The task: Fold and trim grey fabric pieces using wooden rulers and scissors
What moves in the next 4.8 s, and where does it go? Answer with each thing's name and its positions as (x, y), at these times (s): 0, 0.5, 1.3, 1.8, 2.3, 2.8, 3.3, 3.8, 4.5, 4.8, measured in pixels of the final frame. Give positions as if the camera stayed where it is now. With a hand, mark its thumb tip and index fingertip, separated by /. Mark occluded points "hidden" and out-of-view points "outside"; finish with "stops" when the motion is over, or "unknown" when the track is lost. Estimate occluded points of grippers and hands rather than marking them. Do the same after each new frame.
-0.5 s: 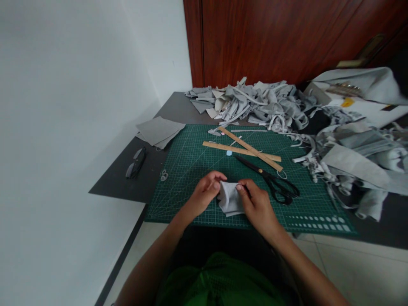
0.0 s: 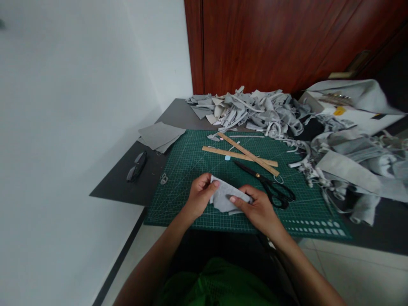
small grey fabric piece: (227, 196) (225, 186) (234, 151) (238, 151) (239, 153) stops
left hand: (220, 181)/(215, 187) (213, 174)/(208, 179) unknown
right hand: (230, 196)/(234, 201) (232, 174)/(235, 177) (251, 146)/(249, 145) (248, 146)/(249, 154) (246, 148)/(245, 151) (249, 148)/(252, 153) (246, 150)/(252, 153) (254, 147)/(252, 151) (255, 146)/(254, 147) (254, 146)/(254, 146)

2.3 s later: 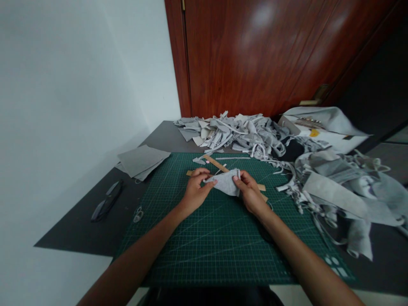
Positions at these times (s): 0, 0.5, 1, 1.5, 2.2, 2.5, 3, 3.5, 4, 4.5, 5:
left hand: (216, 181)/(213, 182) (210, 175)/(206, 173) (215, 179)/(206, 178) (212, 177)/(210, 180) (212, 177)/(206, 180) (210, 176)/(204, 179) (212, 177)/(208, 176) (210, 175)/(208, 175) (208, 174)/(205, 166) (207, 174)/(204, 173) (205, 173)/(200, 172)
right hand: (233, 177)/(233, 178) (235, 177)/(239, 180) (232, 179)/(239, 181) (240, 175)/(240, 179) (242, 175)/(241, 175) (240, 175)/(241, 174) (243, 175)/(242, 174) (244, 174)/(243, 173) (242, 174)/(246, 168) (244, 173)/(247, 168) (245, 172)/(248, 173)

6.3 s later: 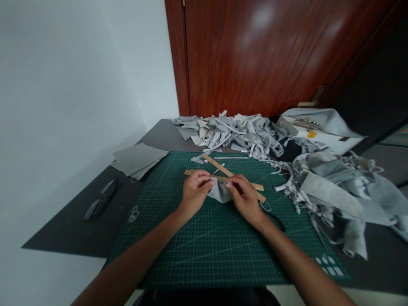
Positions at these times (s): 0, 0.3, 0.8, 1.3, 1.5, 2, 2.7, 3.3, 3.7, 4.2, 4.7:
small grey fabric piece: (220, 191) (220, 195) (220, 195) (217, 196) (217, 200) (220, 198) (220, 200) (220, 200) (210, 180) stops
left hand: (216, 181)/(210, 176) (222, 188)/(218, 182) (223, 188)/(219, 186) (221, 187)/(216, 187) (222, 187)/(217, 186) (224, 190)/(221, 188) (225, 190)/(221, 190) (222, 187)/(218, 189) (196, 165)/(194, 168) stops
right hand: (228, 185)/(225, 181) (224, 187)/(220, 184) (224, 187)/(222, 189) (223, 191)/(221, 193) (222, 193)/(219, 196) (224, 189)/(223, 192) (224, 189)/(223, 192) (223, 189)/(222, 190) (229, 183)/(233, 178) (228, 181)/(235, 182) (232, 179)/(236, 179)

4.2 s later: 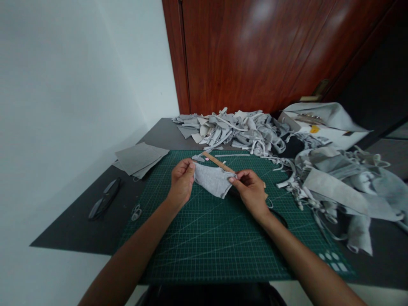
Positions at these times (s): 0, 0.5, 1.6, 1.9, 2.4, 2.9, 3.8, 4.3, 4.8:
left hand: (196, 164)/(194, 166) (195, 163)/(192, 164) (200, 166)/(197, 163) (202, 167)/(200, 165) (202, 167)/(199, 165) (205, 169)/(201, 168) (203, 168)/(201, 168) stops
right hand: (229, 178)/(236, 179) (233, 176)/(237, 176) (240, 171)/(244, 172) (241, 171)/(242, 173) (240, 170)/(242, 171) (238, 171)/(239, 172) (244, 171)/(245, 173) (244, 171)/(245, 173) (239, 172)/(234, 174)

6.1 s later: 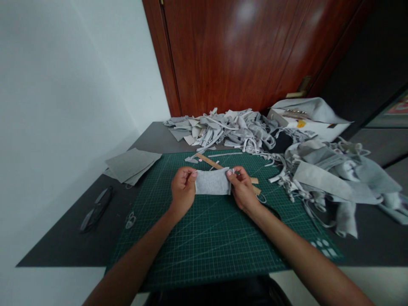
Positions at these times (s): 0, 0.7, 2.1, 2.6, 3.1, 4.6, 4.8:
small grey fabric piece: (212, 182) (216, 182) (211, 182) (212, 181) (213, 178) (210, 196) (212, 200)
left hand: (197, 172)/(195, 173) (197, 173)/(196, 174) (194, 172)/(193, 173) (196, 173)/(195, 173) (194, 172)/(193, 172) (210, 181)/(207, 180) (213, 184)/(211, 182)
right hand: (228, 171)/(232, 174) (233, 170)/(239, 172) (229, 171)/(233, 173) (226, 171)/(233, 173) (235, 168)/(236, 169) (213, 191)/(211, 180) (214, 190)/(213, 187)

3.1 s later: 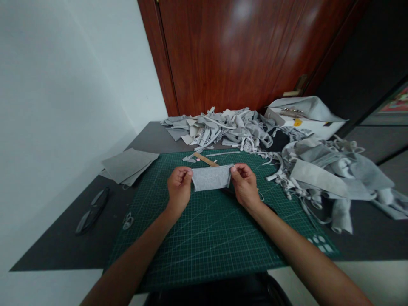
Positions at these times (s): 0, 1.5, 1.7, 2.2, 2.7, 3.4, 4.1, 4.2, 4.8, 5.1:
small grey fabric piece: (211, 178) (208, 196) (210, 199) (213, 199) (215, 186) (211, 192) (202, 203) (202, 205) (213, 204) (213, 212)
left hand: (192, 171)/(191, 172) (208, 181)/(205, 180) (211, 183)/(209, 182) (213, 189)/(212, 179) (197, 174)/(197, 167) unknown
right hand: (232, 167)/(233, 169) (211, 190)/(208, 180) (211, 189)/(211, 187) (213, 186)/(217, 188) (231, 169)/(232, 172) (226, 169)/(232, 176) (203, 216)/(200, 207) (202, 224)/(199, 217) (209, 238)/(207, 245) (212, 213)/(213, 217)

